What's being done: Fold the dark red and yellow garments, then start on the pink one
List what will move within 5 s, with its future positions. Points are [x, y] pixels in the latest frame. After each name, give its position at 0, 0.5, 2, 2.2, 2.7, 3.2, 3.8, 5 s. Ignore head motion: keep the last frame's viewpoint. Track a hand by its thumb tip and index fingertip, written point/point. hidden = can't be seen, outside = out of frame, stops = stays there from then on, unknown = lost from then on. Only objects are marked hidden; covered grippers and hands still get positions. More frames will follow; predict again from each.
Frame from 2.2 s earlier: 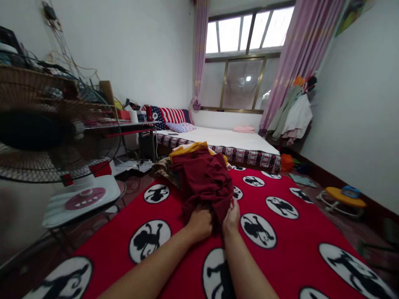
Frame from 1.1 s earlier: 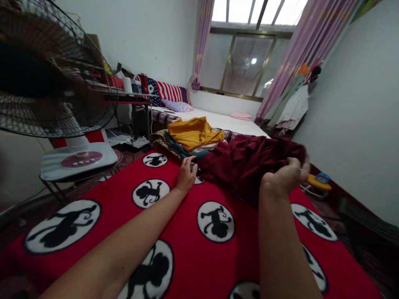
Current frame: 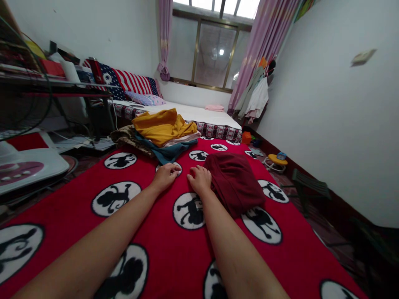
dark red sweatshirt: [234, 181] [234, 181] [234, 181] [234, 181] [230, 186] [233, 196] [237, 214] [226, 181]
left hand: [178, 171]/[181, 170] [178, 172]/[182, 171] [178, 172]/[181, 172] [177, 172]/[182, 173] [178, 172]/[182, 173] [179, 172]/[183, 174] [178, 172]/[183, 174] [218, 197]/[221, 198]
right hand: [188, 174]/[190, 169] [188, 174]/[190, 169] [188, 175]/[190, 169] [188, 174]/[189, 167] [232, 167]/[233, 168] unknown

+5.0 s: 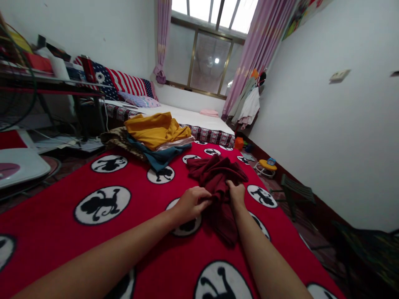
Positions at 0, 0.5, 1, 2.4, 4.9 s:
dark red sweatshirt: [218, 186] [219, 180] [181, 193] [199, 181] [203, 208]
left hand: [210, 202]/[213, 203] [180, 163]/[183, 161] [180, 178]/[180, 161] [196, 184]/[196, 176] unknown
right hand: [227, 179]/[229, 175] [230, 165]/[223, 165] [202, 180]/[209, 170] [207, 183]/[204, 180] [218, 174]/[211, 157]

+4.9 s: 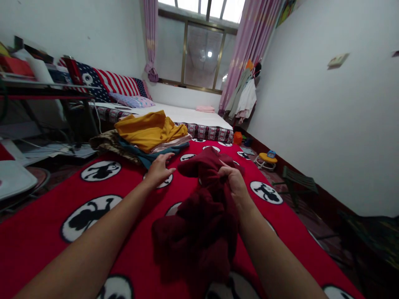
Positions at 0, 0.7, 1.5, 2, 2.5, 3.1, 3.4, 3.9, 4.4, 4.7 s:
dark red sweatshirt: [204, 216] [198, 188] [196, 194] [204, 171] [204, 181] [200, 172] [200, 173] [204, 170] [199, 166] [196, 164]
right hand: [219, 175]/[209, 156] [252, 153]/[259, 149] [221, 169]/[218, 168] [238, 156]/[239, 155] [167, 267]/[163, 243] [222, 172]/[224, 155] [216, 183]/[214, 171] [222, 169]/[221, 162] [218, 183]/[209, 169] [224, 183]/[219, 167]

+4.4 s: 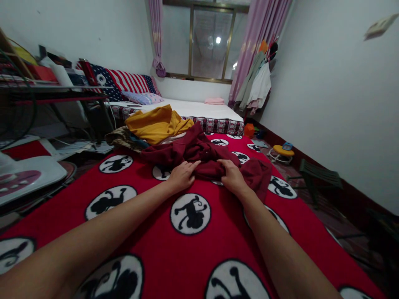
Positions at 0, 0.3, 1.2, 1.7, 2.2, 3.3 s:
dark red sweatshirt: [206, 159] [203, 157] [190, 149] [190, 147] [184, 182] [192, 209]
left hand: [194, 177]/[201, 164] [174, 183]/[181, 186] [177, 147]/[175, 132] [182, 125]/[186, 125] [158, 218]/[162, 216] [164, 196]/[166, 198]
right hand: [225, 176]/[216, 162] [232, 176]/[227, 160] [238, 170]/[236, 161] [251, 168]/[247, 165] [229, 164]/[236, 151] [248, 156]/[245, 155]

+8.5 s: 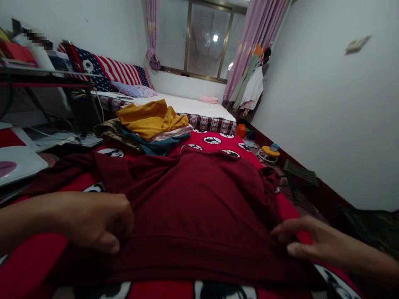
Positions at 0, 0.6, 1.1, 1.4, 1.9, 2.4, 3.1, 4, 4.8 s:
dark red sweatshirt: [196, 208] [207, 213] [202, 215] [192, 213] [181, 207] [191, 209] [195, 208] [186, 207] [196, 210]
left hand: [116, 238]/[118, 238] [206, 196]/[208, 181] [207, 196]/[208, 181] [200, 185]/[200, 174] [146, 144]/[147, 145] [199, 166]/[196, 157] [199, 162]/[196, 154] [98, 161]/[94, 148] [185, 159]/[187, 157]
right hand: [284, 244]/[274, 234] [261, 179]/[263, 175] [263, 204]/[253, 200] [206, 177]/[202, 173] [204, 176]/[203, 171] [202, 177]/[203, 166] [211, 165]/[214, 159] [196, 175]/[195, 169] [192, 178]/[190, 183]

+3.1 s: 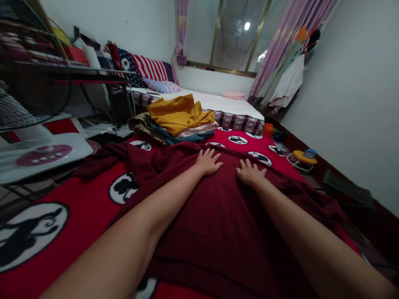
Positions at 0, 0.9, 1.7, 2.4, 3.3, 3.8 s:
dark red sweatshirt: [215, 212] [207, 210] [222, 219] [233, 228] [234, 217] [229, 212]
left hand: [224, 164]/[220, 155] [130, 153]/[128, 140] [216, 162]/[218, 159] [185, 201]/[172, 202] [217, 184]/[214, 184] [212, 171]/[211, 167]
right hand: [236, 168]/[240, 162] [220, 178]/[219, 171] [219, 182]/[215, 187] [255, 159]/[248, 166] [241, 155]/[243, 169] [244, 152]/[245, 156]

